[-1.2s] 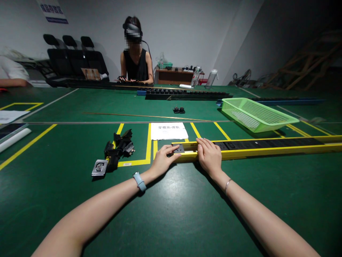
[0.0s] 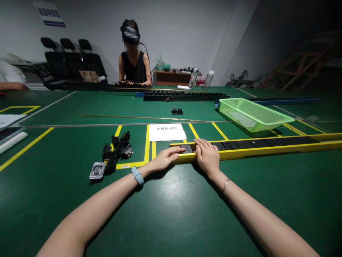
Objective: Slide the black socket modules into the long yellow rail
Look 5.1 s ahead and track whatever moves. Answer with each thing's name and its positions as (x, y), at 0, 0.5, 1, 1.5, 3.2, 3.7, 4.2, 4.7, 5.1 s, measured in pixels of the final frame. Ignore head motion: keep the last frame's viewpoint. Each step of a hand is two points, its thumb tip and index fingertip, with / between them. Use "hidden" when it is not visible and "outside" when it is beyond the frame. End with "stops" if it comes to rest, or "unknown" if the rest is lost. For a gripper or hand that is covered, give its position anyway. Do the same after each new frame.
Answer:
black socket module: (187, 149) (187, 149) (189, 149) (191, 149) hidden hidden hidden hidden (212, 149)
left hand: (179, 155)/(187, 150) (179, 155)/(187, 151) (180, 155)/(190, 150) (186, 154)/(192, 147) (201, 153)/(205, 153) unknown
right hand: (197, 146)/(194, 140) (197, 146)/(194, 141) (197, 147)/(194, 140) (199, 147)/(196, 137) (203, 147)/(199, 137) (204, 147)/(200, 136) (208, 148)/(203, 136) (207, 149)/(201, 137) (185, 159)/(180, 153)

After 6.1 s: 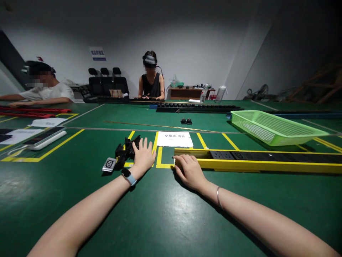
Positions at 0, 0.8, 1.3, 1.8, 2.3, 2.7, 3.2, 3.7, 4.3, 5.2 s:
black socket module: hidden hidden (153, 151) (155, 150) (158, 151) (157, 150) (159, 145) (168, 153) stops
left hand: (155, 151)/(152, 142) (155, 151)/(156, 142) (158, 152)/(154, 141) (159, 152)/(157, 143) (161, 154)/(160, 147) (161, 153)/(161, 147) (165, 148)/(161, 141) (173, 160)/(171, 149) (174, 162)/(173, 152) (175, 161)/(174, 151)

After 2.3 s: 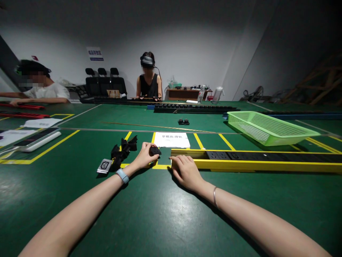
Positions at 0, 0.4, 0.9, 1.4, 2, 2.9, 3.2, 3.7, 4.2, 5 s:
black socket module: (154, 151) (154, 151) (156, 145) (164, 154) stops
left hand: (157, 155)/(157, 148) (158, 154)/(158, 148) (161, 149)/(158, 141) (170, 161)/(167, 150) (171, 162)/(170, 153) stops

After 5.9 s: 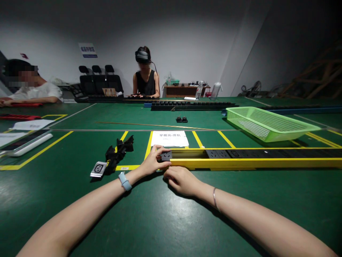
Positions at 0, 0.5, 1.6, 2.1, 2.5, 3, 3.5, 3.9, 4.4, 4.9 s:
black socket module: (166, 156) (167, 156) (172, 155) stops

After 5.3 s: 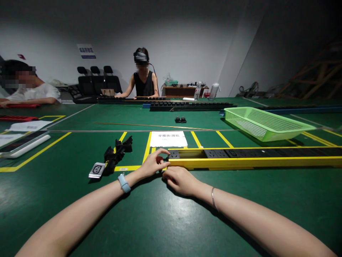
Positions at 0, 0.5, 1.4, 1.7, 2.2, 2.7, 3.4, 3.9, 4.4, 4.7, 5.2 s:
black socket module: (174, 154) (175, 154) (185, 154) (190, 154) (195, 153) (198, 153) stops
left hand: (170, 164)/(170, 155) (169, 163)/(174, 156) (181, 165)/(186, 155) (187, 165)/(192, 155) (191, 172)/(195, 156) (195, 174)/(199, 155) (196, 177)/(204, 155) (197, 177)/(203, 153) (196, 175)/(200, 152) (169, 156)/(173, 146) (139, 142)/(137, 133)

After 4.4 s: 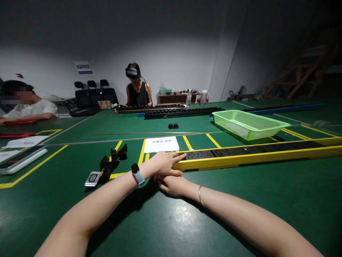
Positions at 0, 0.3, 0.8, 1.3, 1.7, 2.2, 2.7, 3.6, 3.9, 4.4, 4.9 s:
pile of black socket modules: (113, 161) (113, 161) (113, 161) (113, 161) (113, 161) (109, 162) (126, 160) (130, 163) stops
left hand: (184, 175)/(188, 154) (159, 160)/(164, 150) (133, 149)/(131, 141) (135, 150)/(134, 143) (85, 134)/(99, 134) (110, 140)/(120, 140) (134, 140)/(139, 144) (132, 177)/(128, 155) (133, 177)/(130, 158) (134, 184)/(134, 164) (134, 188)/(136, 173)

